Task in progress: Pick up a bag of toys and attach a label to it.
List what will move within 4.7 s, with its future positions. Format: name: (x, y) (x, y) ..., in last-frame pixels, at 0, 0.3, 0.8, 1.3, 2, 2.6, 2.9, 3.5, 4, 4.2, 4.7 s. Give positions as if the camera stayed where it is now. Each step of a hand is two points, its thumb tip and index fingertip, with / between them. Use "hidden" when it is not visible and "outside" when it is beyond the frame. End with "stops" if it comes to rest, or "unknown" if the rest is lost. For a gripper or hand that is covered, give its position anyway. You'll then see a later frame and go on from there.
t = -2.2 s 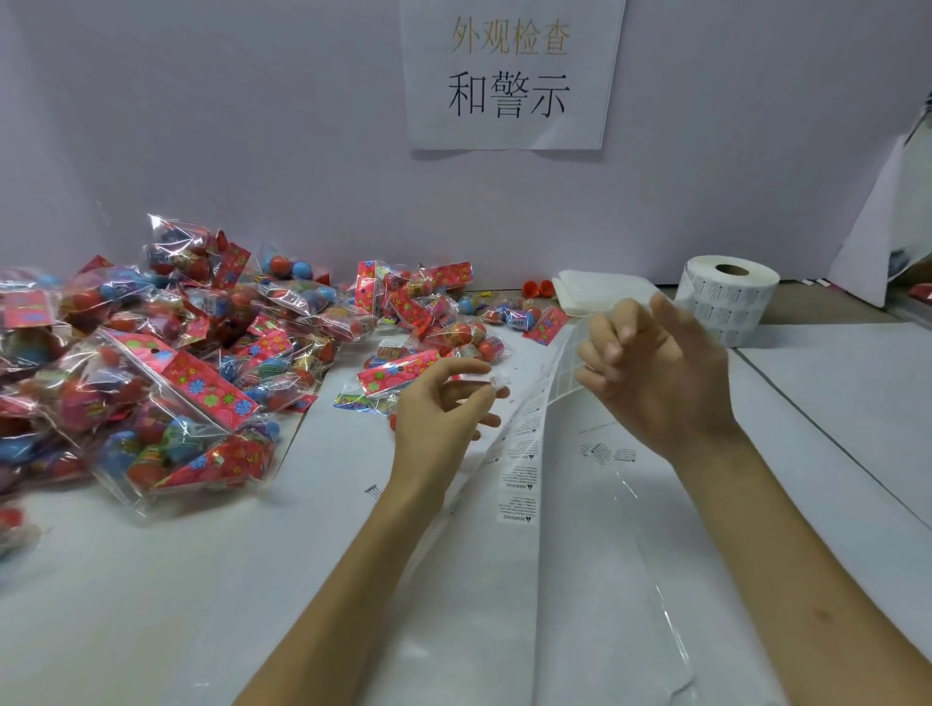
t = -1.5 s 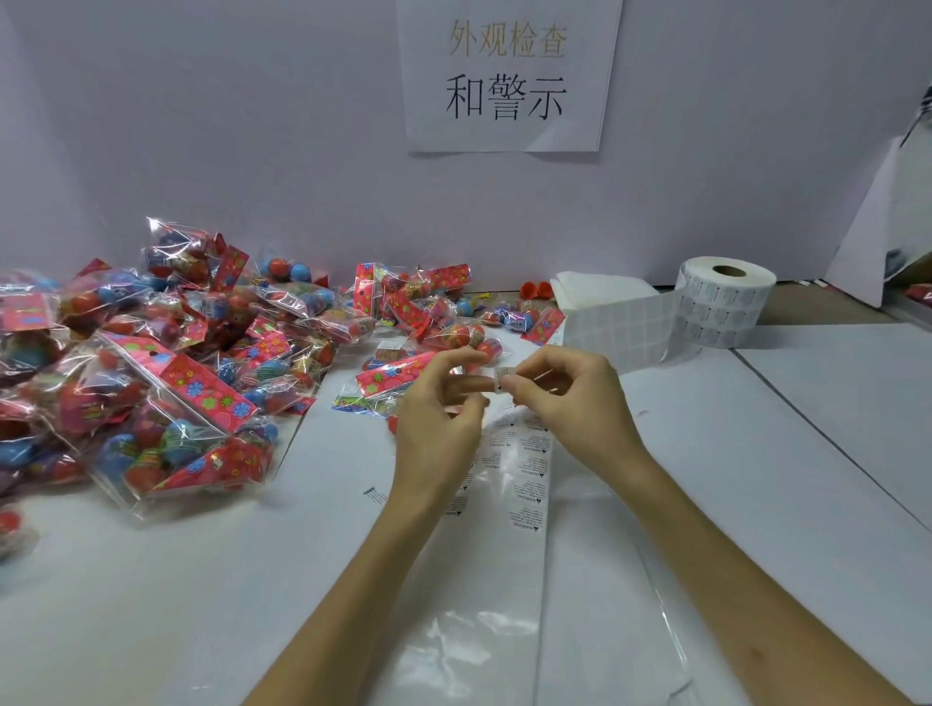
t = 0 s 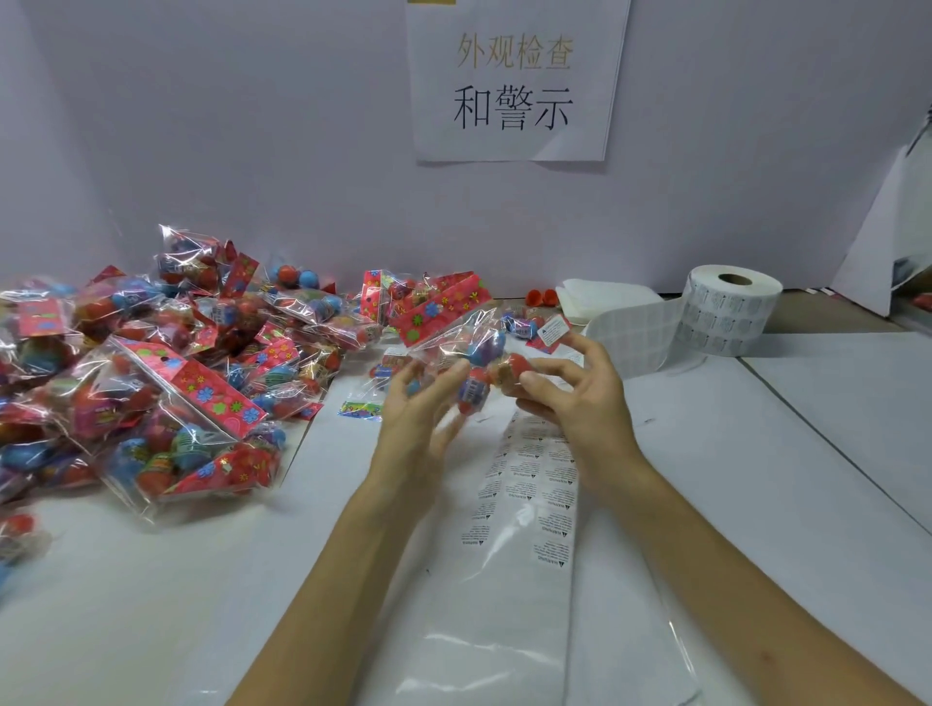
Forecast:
clear bag of toy eggs with red header: (459, 349) (443, 348) (464, 361) (472, 382) (458, 367) (429, 357) (428, 357) (427, 368) (442, 355) (449, 350) (462, 356)
small white warning label: (552, 330) (529, 329) (522, 331) (527, 334) (551, 312) (484, 368) (482, 367) (475, 362) (492, 375) (503, 381) (513, 388)
left hand: (482, 370)/(449, 361) (474, 381)/(470, 368) (496, 402)/(482, 377) (490, 392)/(490, 388) (483, 380)/(490, 373) (450, 365)/(450, 363) (452, 363)/(451, 361) (452, 363)/(450, 358) (465, 363)/(471, 355) (476, 367)/(481, 357) (482, 365)/(492, 357)
right hand: (522, 374)/(551, 333) (505, 380)/(535, 328) (498, 384)/(525, 333) (498, 389)/(523, 333) (546, 345)/(551, 316) (520, 367)/(490, 364) (514, 373)/(488, 366) (498, 401)/(486, 344) (510, 379)/(510, 341) (493, 383)/(507, 349) (519, 360)/(498, 373)

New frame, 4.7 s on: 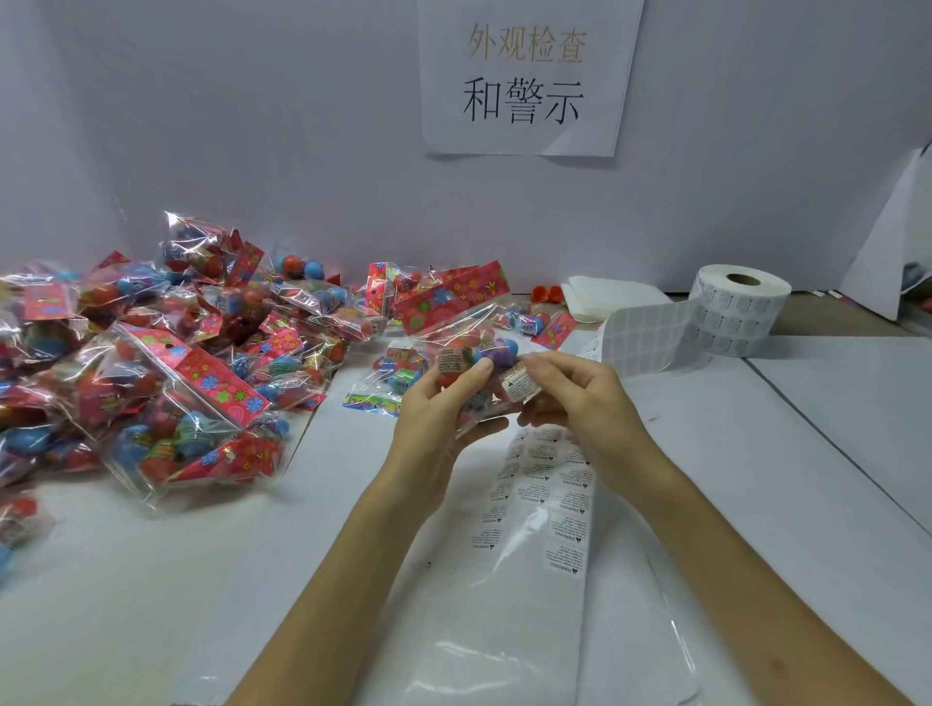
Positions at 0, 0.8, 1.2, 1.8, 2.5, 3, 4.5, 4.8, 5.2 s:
clear bag of toy eggs with red header: (469, 349) (464, 352) (460, 352) (464, 353) (469, 352) (470, 342) (550, 346) (539, 349) (488, 344)
small white warning label: (518, 383) (509, 381) (505, 383) (507, 384) (512, 386) (498, 383) (553, 367) (543, 374) (534, 376)
left hand: (488, 359)/(498, 351) (479, 354)/(492, 356) (475, 356)/(484, 359) (499, 373)/(476, 355) (498, 378)/(475, 354) (482, 369)/(494, 368) (471, 382)/(508, 349) (495, 358)/(493, 355) (464, 355)/(442, 343)
right hand: (526, 355)/(504, 367) (517, 367)/(493, 372) (496, 399)/(489, 368) (514, 370)/(493, 372) (520, 360)/(502, 378) (505, 386)/(501, 356) (583, 339)/(528, 327) (595, 327)/(527, 328) (568, 335)/(548, 324)

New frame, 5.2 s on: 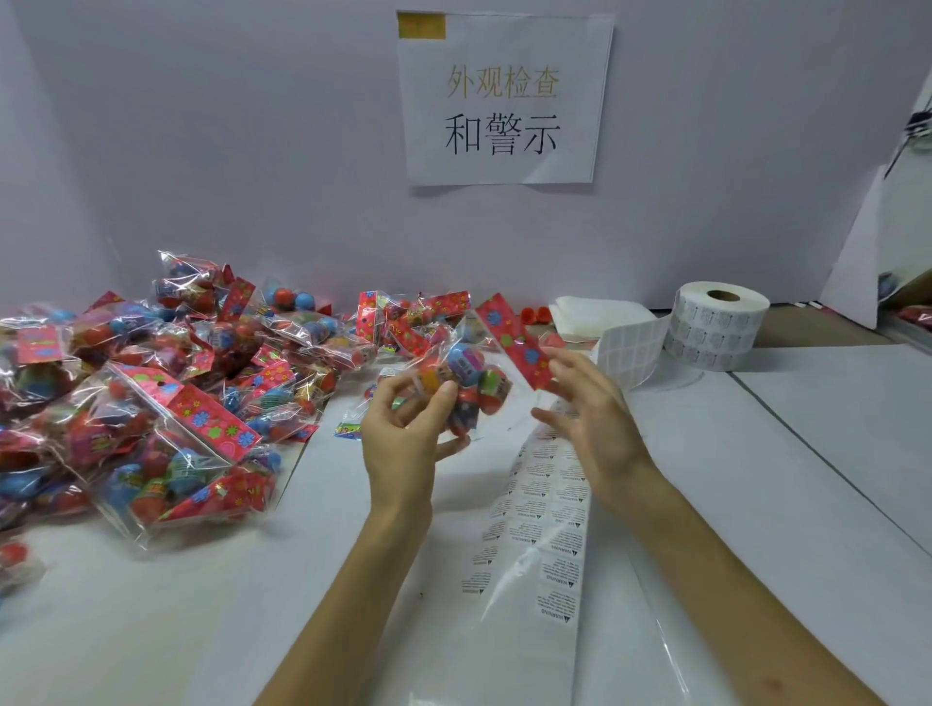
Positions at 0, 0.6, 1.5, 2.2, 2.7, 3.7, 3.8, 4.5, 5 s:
clear bag of toy eggs with red header: (473, 371) (526, 363) (766, 273) hidden hidden hidden hidden hidden hidden
clear bag of toy eggs with red header: (507, 341) (507, 341) (507, 341) (507, 341) (507, 341) (457, 369) (466, 359) (464, 387) (467, 382)
left hand: (450, 383)/(428, 372) (472, 403)/(489, 373) (508, 436)/(527, 440) (457, 437)/(471, 434) (422, 429)/(434, 417) (443, 363)/(448, 360) (450, 360)/(454, 353) (459, 362)/(466, 385) (465, 369)/(474, 382)
right hand: (551, 359)/(532, 349) (546, 372)/(536, 359) (796, 267)/(785, 257) (545, 270)/(544, 251) (517, 339)/(507, 324) (480, 362)/(483, 359) (480, 354)/(477, 358) (480, 383)/(481, 396) (483, 358)/(481, 373)

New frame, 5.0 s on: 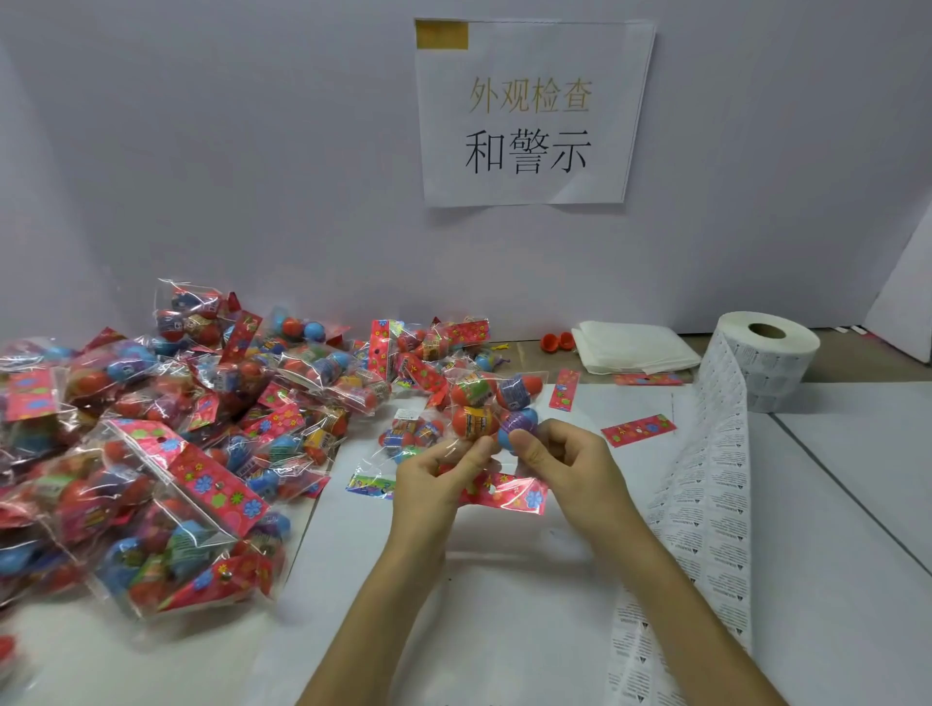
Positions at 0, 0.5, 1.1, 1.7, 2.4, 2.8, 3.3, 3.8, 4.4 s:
clear bag of toy eggs with red header: (491, 437) (492, 439) (493, 418) (511, 410) (509, 434) (508, 421) (526, 398) (499, 413) (615, 372)
left hand: (493, 437)/(501, 446) (493, 434)/(500, 442) (489, 437)/(491, 428) (464, 419)/(476, 416) (493, 437)/(489, 428) (503, 460)/(499, 439) (513, 443)/(496, 414) (488, 434)/(514, 429) (649, 628)/(626, 671)
right hand: (514, 427)/(510, 438) (520, 427)/(510, 443) (560, 397)/(519, 419) (542, 420)/(528, 404) (533, 417)/(519, 421) (539, 414)/(524, 410) (523, 426)/(532, 399) (533, 420)/(535, 402) (625, 375)/(638, 369)

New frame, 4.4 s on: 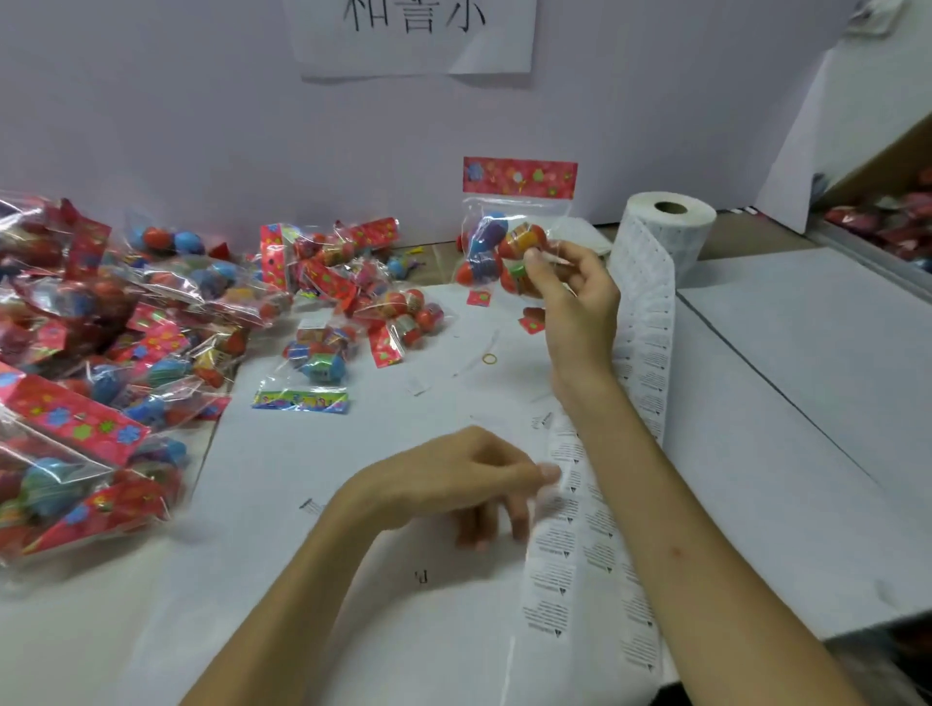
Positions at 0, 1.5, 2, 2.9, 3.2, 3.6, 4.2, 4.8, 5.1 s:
clear bag of toy eggs with red header: (513, 229) (393, 315) (393, 315) (393, 315) (393, 315) (393, 315) (393, 315) (413, 302) (340, 264)
small white warning label: hidden hidden hidden (472, 284) (436, 305) (431, 312) (458, 289) (481, 266) (458, 252)
long white strip of warning labels: (604, 451) (477, 349) (462, 341) (584, 404) stops
left hand: (559, 479)/(540, 518) (458, 371)/(422, 326) (438, 381)/(427, 310) (518, 391)/(528, 428) (428, 320)/(451, 315) (424, 322)/(441, 311) (411, 352)/(401, 323) (423, 351)/(394, 331) (433, 337)/(439, 322)
right hand: (531, 247)/(545, 240) (434, 357)/(438, 345) (444, 349)/(443, 348) (483, 279)/(485, 290) (444, 303)/(452, 301) (420, 335)/(425, 289) (449, 325)/(458, 293) (459, 330)/(491, 265) (432, 325)/(461, 260)

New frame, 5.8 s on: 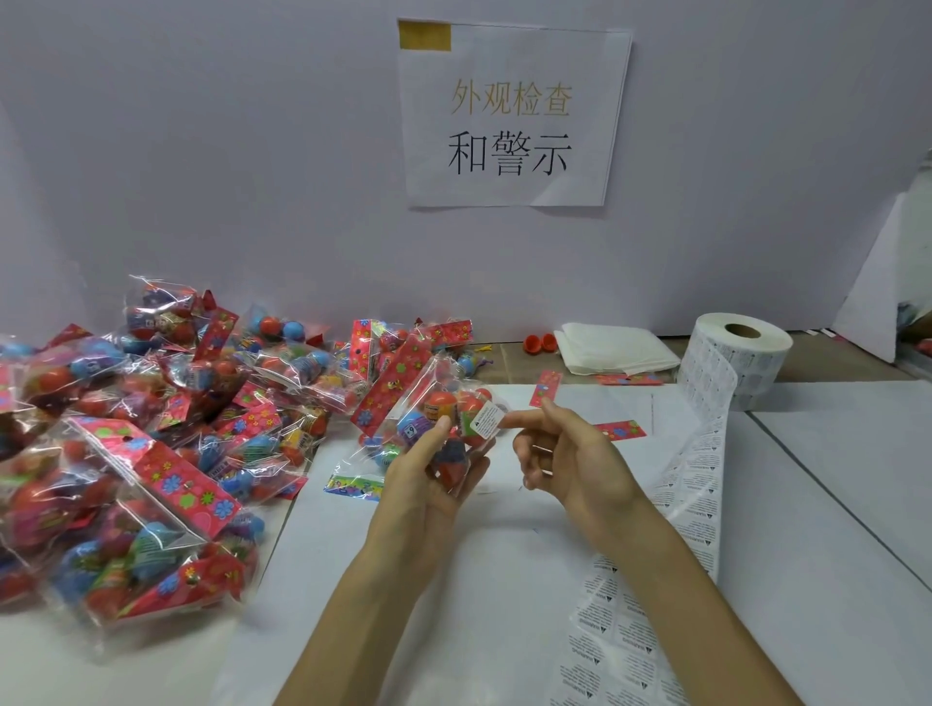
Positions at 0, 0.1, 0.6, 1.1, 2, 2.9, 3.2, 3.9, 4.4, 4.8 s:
clear bag of toy eggs with red header: (428, 412) (428, 412) (431, 412) (425, 411) (457, 403) (456, 405) (450, 406) (462, 406) stops
small white warning label: (488, 419) (487, 420) (483, 421) (473, 417) (499, 434) (494, 441) (490, 435) (495, 435) (491, 436) (484, 438)
left hand: (451, 421)/(462, 407) (454, 422)/(462, 409) (461, 424)/(461, 408) (452, 429)/(449, 414) (497, 430)/(481, 409) (497, 436)/(457, 400) (478, 427)/(453, 404) (498, 444)/(473, 407) (500, 437)/(481, 409) (468, 425)/(465, 408)
right hand: (538, 399)/(494, 425) (536, 399)/(494, 424) (530, 407)/(491, 422) (502, 426)/(526, 379) (506, 418)/(502, 424) (504, 426)/(499, 427) (500, 432)/(493, 421) (505, 420)/(505, 434) (494, 424)/(508, 436) (491, 437)/(497, 433)

